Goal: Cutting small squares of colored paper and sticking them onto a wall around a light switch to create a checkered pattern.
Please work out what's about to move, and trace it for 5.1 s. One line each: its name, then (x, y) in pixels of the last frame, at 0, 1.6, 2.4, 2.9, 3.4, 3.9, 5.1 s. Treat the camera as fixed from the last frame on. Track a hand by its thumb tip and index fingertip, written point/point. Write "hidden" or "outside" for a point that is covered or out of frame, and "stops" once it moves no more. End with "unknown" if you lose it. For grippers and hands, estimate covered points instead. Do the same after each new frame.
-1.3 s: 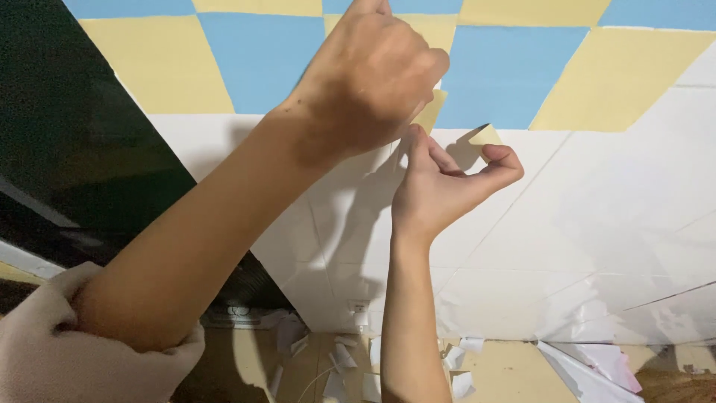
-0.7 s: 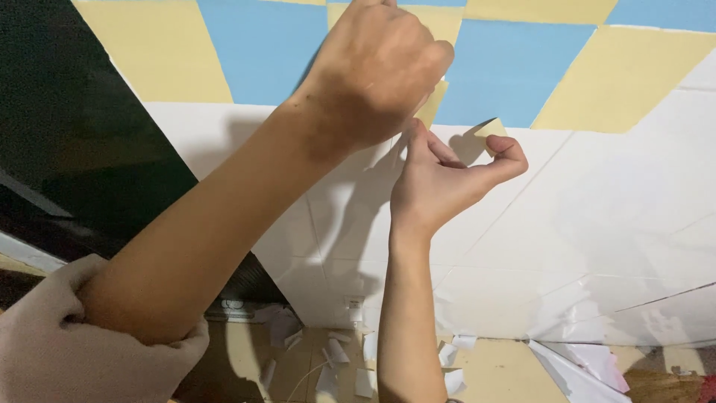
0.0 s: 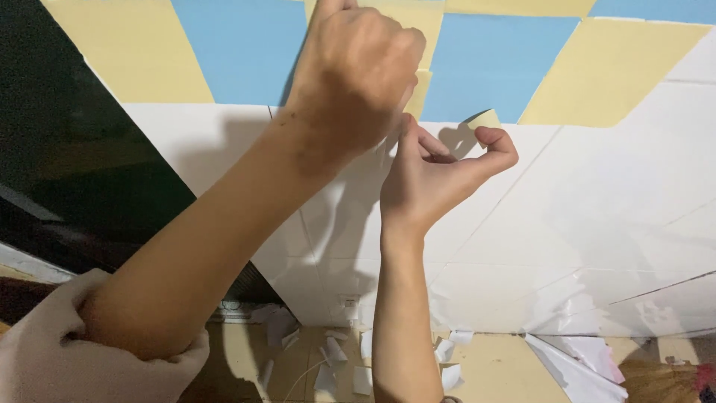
curled yellow paper piece: (484, 122) (475, 134) (468, 133) (467, 131) (472, 128) (490, 126) (494, 122)
left hand: (381, 60)/(382, 82) (383, 54)/(393, 67) (400, 72)/(364, 85) (397, 73)/(368, 88) (380, 66)/(366, 86) (376, 52)/(371, 80) (396, 72)/(385, 84)
right hand: (412, 122)/(470, 138) (408, 128)/(467, 145) (400, 122)/(461, 145) (396, 120)/(462, 141) (404, 118)/(466, 135) (423, 122)/(483, 138) (429, 124)/(485, 139)

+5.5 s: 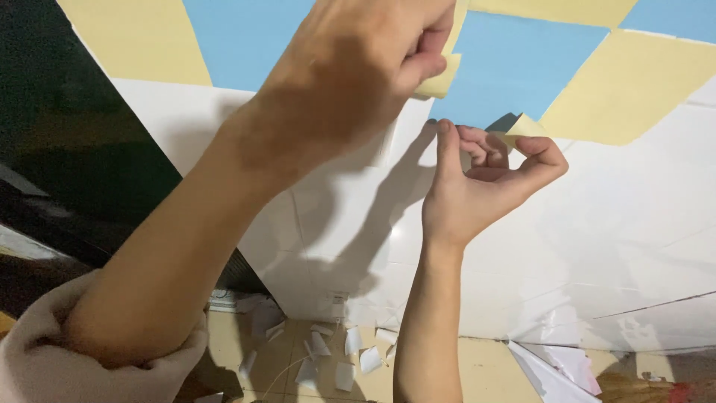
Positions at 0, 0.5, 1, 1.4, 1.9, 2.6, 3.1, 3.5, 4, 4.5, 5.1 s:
small yellow paper strip: (440, 77) (432, 95) (427, 95) (425, 97) (425, 97) (425, 97) (426, 98) (422, 102) (449, 108) (439, 134) (445, 117)
curled yellow paper piece: (521, 129) (463, 188) (442, 233) (529, 377) (648, 196) (676, 147) (669, 150) (667, 151) (661, 154) stops
left hand: (430, 59)/(407, 59) (417, 74)/(404, 69) (409, 67)/(405, 70) (416, 77)/(406, 68) (414, 74)/(407, 68) (416, 70)/(406, 67) (415, 66)/(407, 66) (418, 66)/(407, 68) (431, 93)/(427, 93) (423, 122)/(420, 124) (446, 71)/(415, 89)
right hand: (452, 121)/(514, 148) (476, 188)/(494, 187) (433, 242)/(458, 238) (502, 391)/(552, 358) (638, 196)/(644, 197) (645, 162)/(634, 145) (635, 187)/(632, 146) (587, 190)/(630, 146) (478, 187)/(472, 172) (437, 153)/(433, 155) (424, 145)/(433, 143)

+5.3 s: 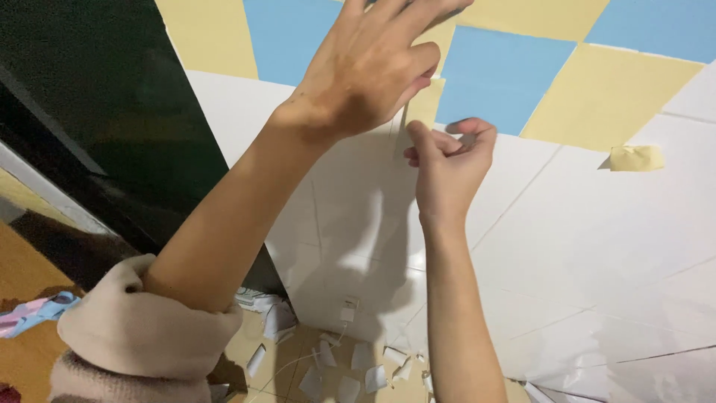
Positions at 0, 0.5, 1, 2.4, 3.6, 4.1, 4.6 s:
left hand: (423, 65)/(400, 80) (387, 72)/(389, 87) (391, 73)/(389, 84) (372, 86)/(372, 94) unknown

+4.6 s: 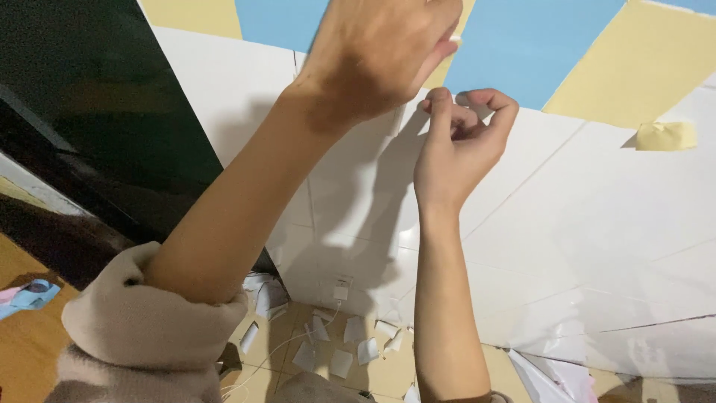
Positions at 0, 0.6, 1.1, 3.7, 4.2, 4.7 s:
small yellow paper strip: (441, 69) (455, 65) (446, 66) (445, 68) (440, 67) (435, 69)
right hand: (443, 91)/(468, 99) (444, 83)/(448, 86) (444, 86)/(435, 110) (443, 84)/(431, 104) (441, 83)/(433, 113) (432, 92)/(456, 84)

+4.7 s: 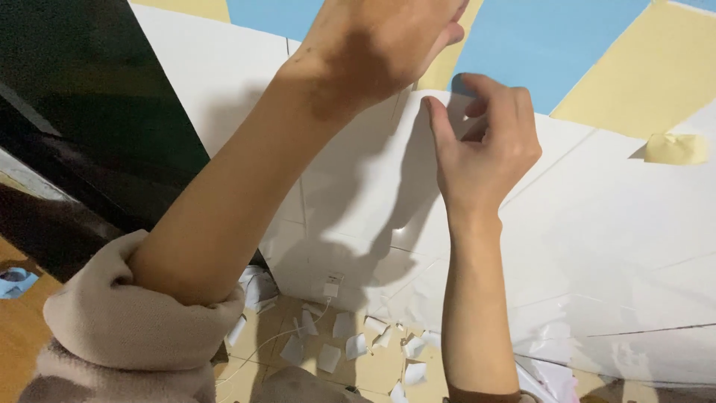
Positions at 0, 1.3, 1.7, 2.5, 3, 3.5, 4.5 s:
small yellow paper strip: (441, 67) (452, 58) (437, 57) stops
left hand: (460, 18)/(429, 8) (425, 8)/(426, 27) outside/(432, 5) (391, 15)/(401, 5) (367, 26)/(390, 14) (372, 51)/(400, 19) (379, 63)/(401, 37)
right hand: (435, 92)/(461, 84) (426, 102)/(436, 55) (436, 98)/(430, 59) (393, 95)/(416, 27) (406, 98)/(429, 34) (389, 143)/(403, 86) (396, 133)/(421, 68)

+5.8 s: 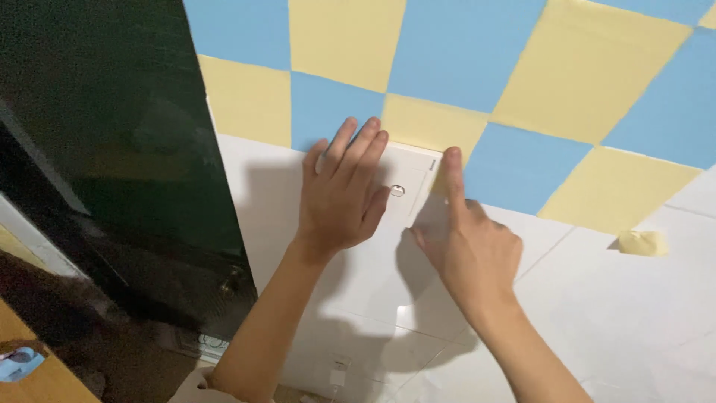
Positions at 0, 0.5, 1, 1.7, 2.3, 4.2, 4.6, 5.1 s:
curled yellow paper piece: (642, 243) (642, 243) (642, 243) (642, 243) (499, 316) outside outside (469, 322)
left hand: (381, 182)/(385, 136) (374, 180)/(371, 135) (371, 179)/(367, 135) (372, 221)/(357, 176) outside outside outside (463, 335)/(466, 324)
right hand: (416, 234)/(453, 154) (444, 214)/(397, 134) (402, 221)/(382, 113) (671, 259)/(698, 262) (507, 335)/(495, 323) outside outside (488, 306)/(480, 298)

